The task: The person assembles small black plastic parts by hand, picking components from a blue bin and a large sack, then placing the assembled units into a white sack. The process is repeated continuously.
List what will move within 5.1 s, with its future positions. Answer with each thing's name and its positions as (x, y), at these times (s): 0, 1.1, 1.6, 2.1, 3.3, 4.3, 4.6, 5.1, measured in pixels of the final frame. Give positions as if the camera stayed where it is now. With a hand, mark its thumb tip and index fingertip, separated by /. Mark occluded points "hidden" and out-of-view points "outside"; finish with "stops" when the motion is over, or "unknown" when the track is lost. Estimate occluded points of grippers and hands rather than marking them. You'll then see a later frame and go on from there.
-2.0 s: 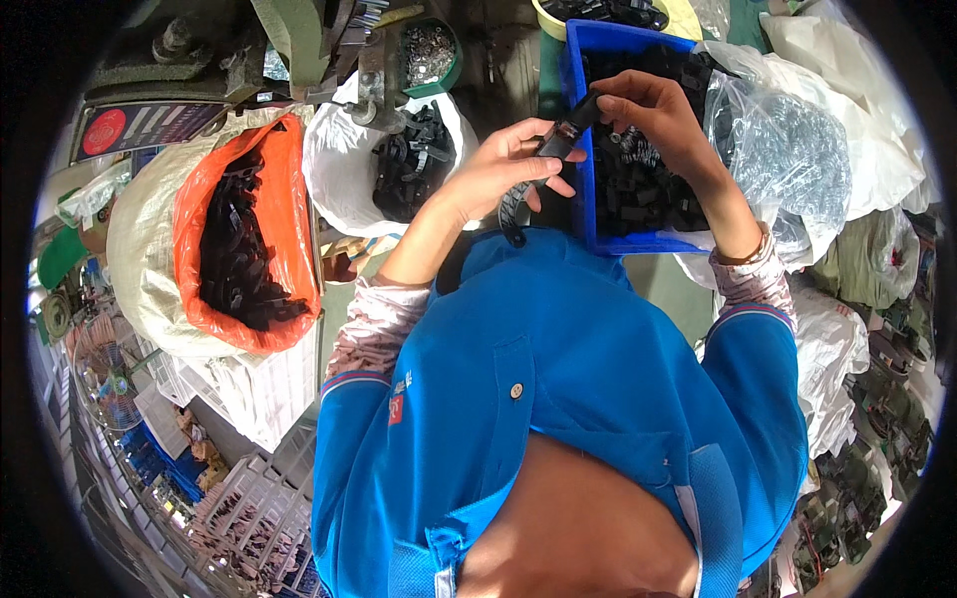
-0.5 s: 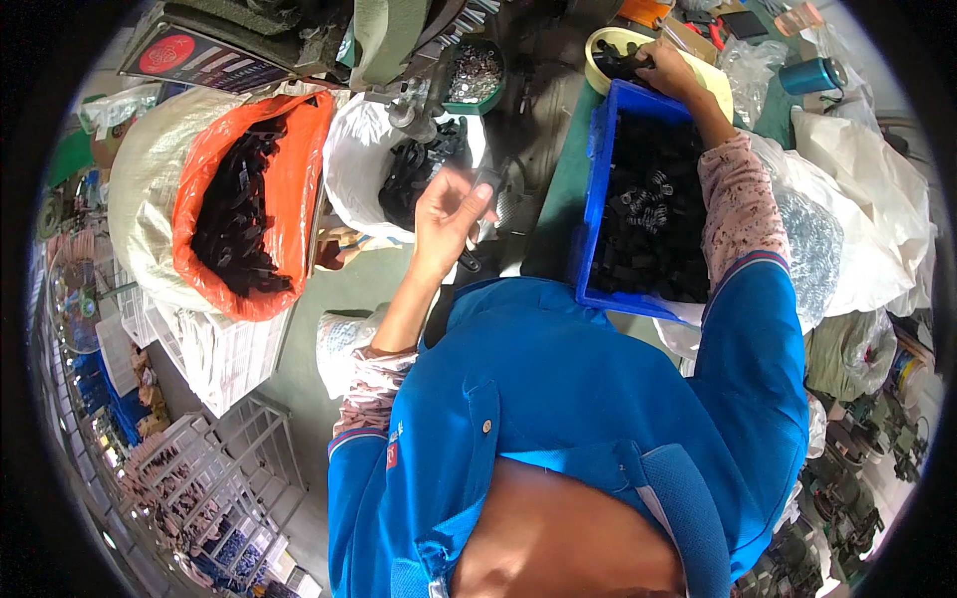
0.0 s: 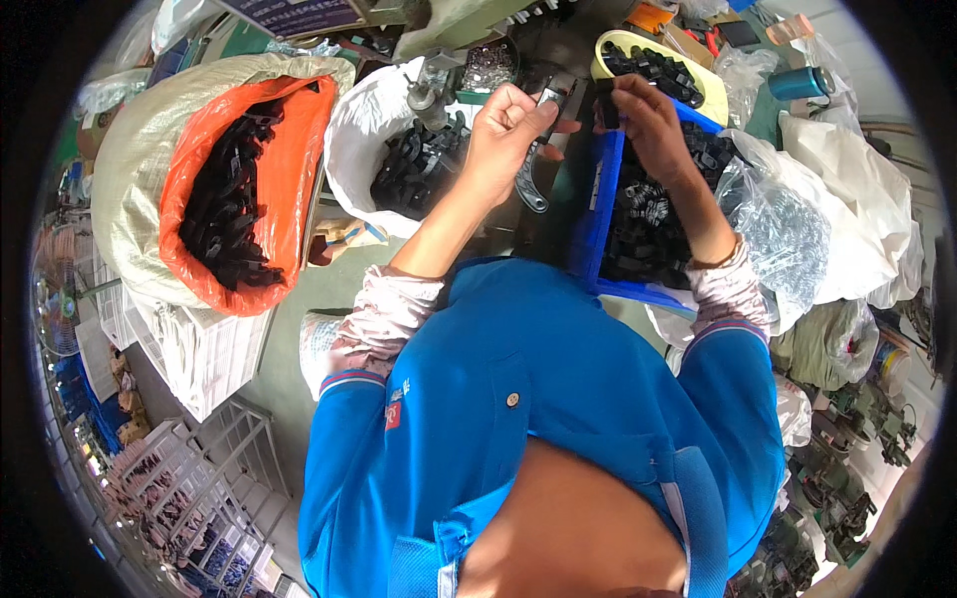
curved black plastic handle: (532, 149) (391, 117) (394, 96) (392, 95) (496, 103) hidden hidden hidden
black plastic hinge piece: (607, 103) (445, 99) (466, 86) (466, 82) (526, 75) hidden hidden hidden
curved black plastic handle: hidden hidden hidden hidden hidden (389, 177) (465, 159) (588, 166)
left hand: (551, 110)/(535, 119) (399, 132)/(381, 131) (401, 108)/(410, 74) (395, 112)/(393, 99) (298, 183)/(291, 162) (390, 151)/(399, 137) (496, 157)/(495, 153) (615, 195)/(621, 177)
right hand: (618, 96)/(604, 91) (444, 112)/(436, 93) (450, 99)/(448, 81) (476, 66)/(472, 58) (524, 65)/(528, 58) (418, 89)/(426, 96) (627, 160)/(627, 146) (614, 209)/(609, 192)

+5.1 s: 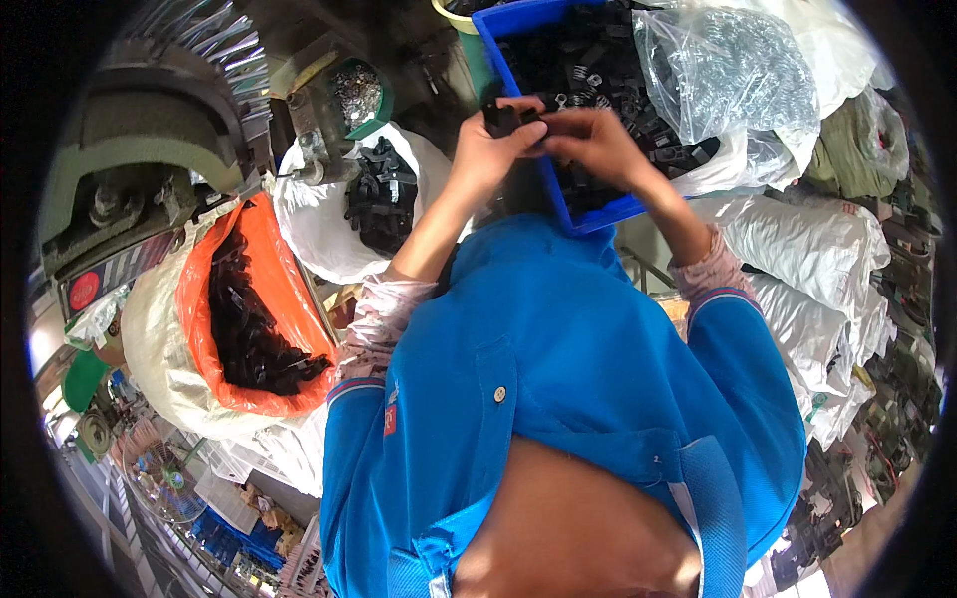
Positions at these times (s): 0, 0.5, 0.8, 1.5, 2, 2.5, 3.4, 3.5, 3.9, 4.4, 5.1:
curved black plastic handle: (495, 120) (484, 122) (499, 107) (541, 100) (533, 114) (524, 126) (503, 136) (496, 130) (489, 147) (499, 153) (505, 178)
small black plastic block: (529, 120) (516, 117) (525, 107) (566, 105) (566, 115) (556, 117) (561, 121) (557, 120) (568, 100) (574, 79) (563, 90)
small metal coil spring: hidden hidden (586, 99) (599, 116) (591, 111) (565, 112) (551, 105) (549, 104) (544, 101) (551, 86) (544, 109)
left hand: (538, 129)/(536, 107) (527, 127)/(523, 106) (540, 115)/(538, 101) (587, 114)/(580, 102) (577, 131)/(576, 105) (565, 135)/(558, 102) (534, 130)/(531, 116) (532, 126)/(527, 118) (495, 111)/(505, 104) (496, 123)/(509, 108) (526, 149)/(527, 113)
right hand: (548, 143)/(536, 128) (604, 82)/(603, 80) (598, 104)/(597, 103) (606, 139)/(610, 117) (605, 113)/(600, 101) (577, 115)/(569, 100) (583, 120)/(566, 110) (580, 121)/(568, 104) (589, 98)/(571, 83) (597, 75)/(576, 63) (581, 78)/(565, 69)

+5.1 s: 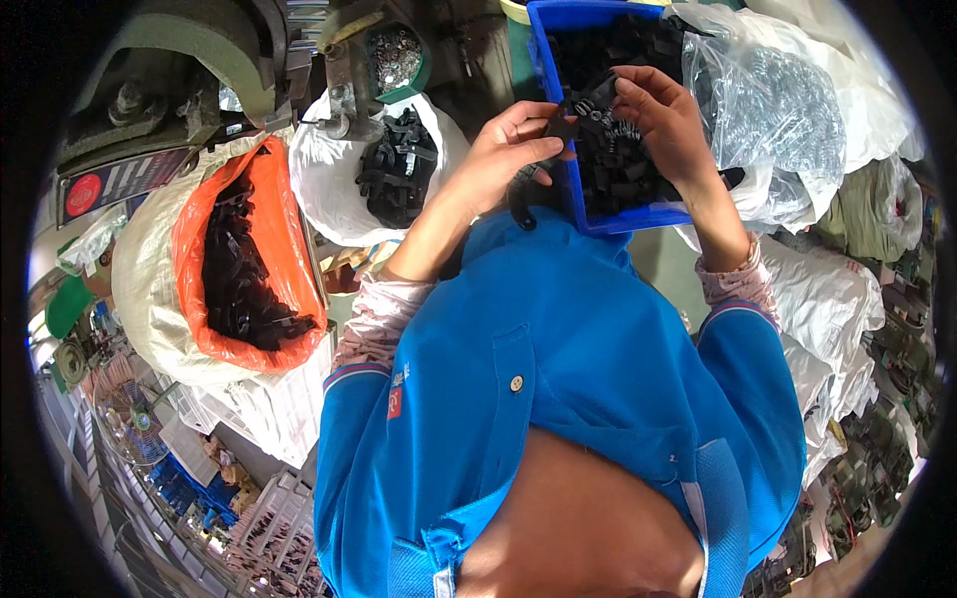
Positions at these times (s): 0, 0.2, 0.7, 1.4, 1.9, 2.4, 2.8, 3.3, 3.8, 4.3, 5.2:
curved black plastic handle: (531, 167) (536, 167) (545, 158) (512, 108) (456, 139) (399, 152) (359, 173) (312, 155) (320, 134) (318, 134) (388, 135)
small black plastic block: (604, 93) (591, 102) (577, 107) hidden hidden hidden hidden hidden hidden hidden hidden
black plastic hinge piece: hidden hidden hidden hidden outside (438, 89) (392, 114) (348, 107) (373, 85) (422, 70) (462, 55)
left hand: (557, 142)/(564, 108) (562, 146)/(570, 114) (574, 143)/(571, 112) (521, 120)/(504, 129) (461, 136)/(451, 151) (422, 148)/(406, 160) (378, 173)/(357, 185) (322, 159)/(310, 161) (327, 139)/(323, 114) (324, 148)/(318, 131) (311, 190)/(287, 170)
right hand: (625, 85)/(610, 74) (607, 95)/(600, 84) (593, 112)/(584, 103) (577, 9)/(569, 9) outside (444, 93)/(430, 80) (393, 132)/(377, 114) (352, 120)/(333, 104) (364, 106)/(363, 89) (422, 67)/(409, 51) (463, 30)/(458, 16)

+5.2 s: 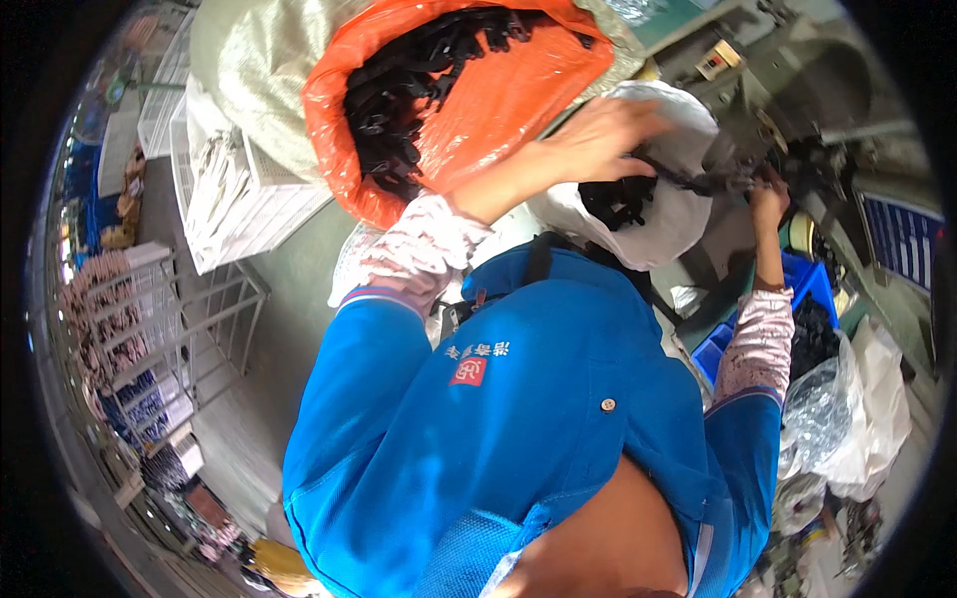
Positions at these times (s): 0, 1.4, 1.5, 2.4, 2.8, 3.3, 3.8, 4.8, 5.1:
curved black plastic handle: hidden (529, 112) (569, 165) (749, 303) (750, 336) (749, 304) (771, 346) (764, 351) (769, 355)
small black plastic block: hidden hidden hidden hidden (752, 357) (753, 322) (772, 357) hidden hidden
small metal coil spring: hidden hidden hidden hidden hidden (760, 319) (769, 372) stops
left hand: (652, 162)/(666, 129) (516, 52)/(548, 56) (572, 105)/(599, 117) (767, 318)/(767, 307) (753, 358)/(756, 343) (751, 328)/(758, 318) (767, 373)/(772, 367) (762, 374)/(761, 367) (768, 379)/(766, 372)
right hand: (756, 178)/(762, 167) (763, 181)/(755, 170) (752, 171)/(742, 162) (750, 337)/(763, 334) (744, 368)/(751, 361) (755, 332)/(755, 328) (770, 377)/(769, 370) stops

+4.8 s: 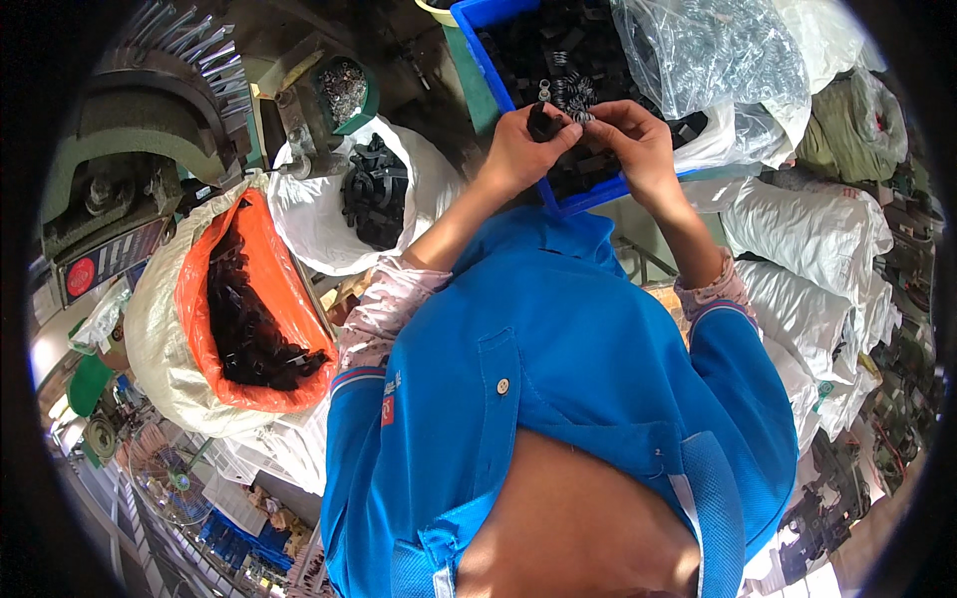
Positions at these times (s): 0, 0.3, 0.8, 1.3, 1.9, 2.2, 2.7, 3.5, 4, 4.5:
curved black plastic handle: (541, 123) (541, 122) (520, 111) (507, 133) (449, 129) (454, 128) (460, 153) (466, 166) (469, 165) (468, 121)
small black plastic block: hidden hidden (547, 111) (534, 120) (508, 119) (513, 112) (520, 82) (493, 78) (490, 90) (486, 91)
small metal coil spring: (582, 117) (582, 119) (606, 123) (549, 116) (527, 102) (516, 95) (500, 86) (480, 100) hidden hidden
left hand: (577, 134)/(569, 130) (578, 130)/(571, 128) (563, 126)/(560, 108) (543, 137)/(536, 109) (492, 124)/(485, 114) (489, 123)/(484, 123) (426, 114)/(458, 107) (484, 143)/(481, 113) (491, 141)/(486, 114) (495, 127)/(466, 113)
right hand: (592, 121)/(589, 115) (590, 129)/(588, 120) (608, 130)/(604, 112) (560, 120)/(557, 109) (530, 121)/(517, 106) (536, 113)/(528, 97) (543, 78)/(525, 68) (505, 62)/(491, 57) (498, 79)/(495, 73) (504, 95)/(491, 90)

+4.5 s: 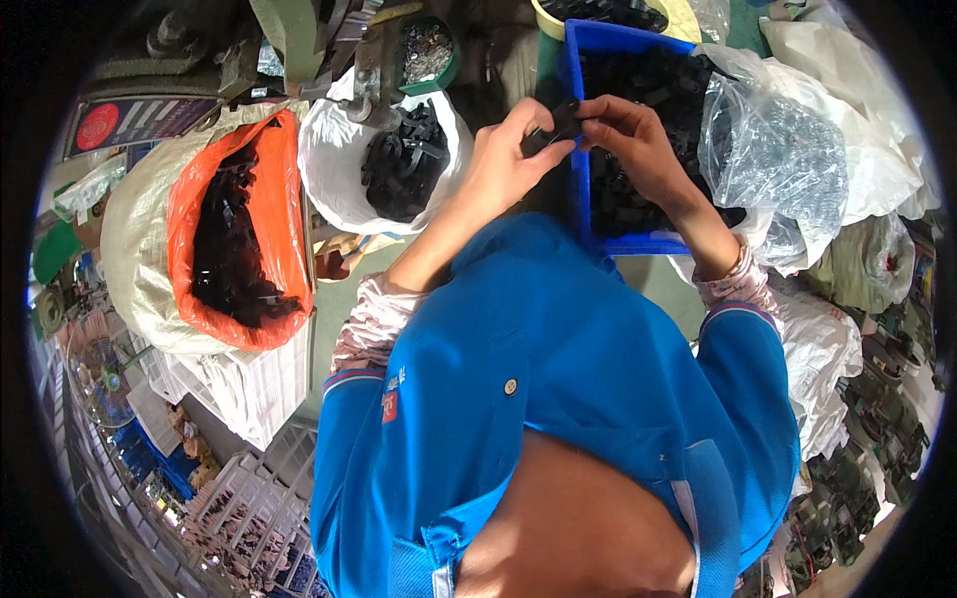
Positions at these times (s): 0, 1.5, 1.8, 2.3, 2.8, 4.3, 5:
curved black plastic handle: (541, 136) (420, 140) (391, 146) (333, 133) (352, 110) (369, 108) (395, 113)
black plastic hinge piece: hidden (474, 93) (430, 102) (379, 99) (392, 85) (372, 73) (402, 81)
left hand: (564, 151)/(543, 128) (437, 146)/(416, 153) (401, 156)/(378, 160) (333, 142)/(324, 113) (350, 123)/(348, 98) (347, 272)/(352, 265) (187, 279)/(196, 252)
right hand: (586, 127)/(573, 116) (489, 105)/(468, 77) (433, 117)/(407, 97) (378, 112)/(365, 93) (383, 102)/(377, 82) (369, 77)/(369, 75) (421, 112)/(420, 103)

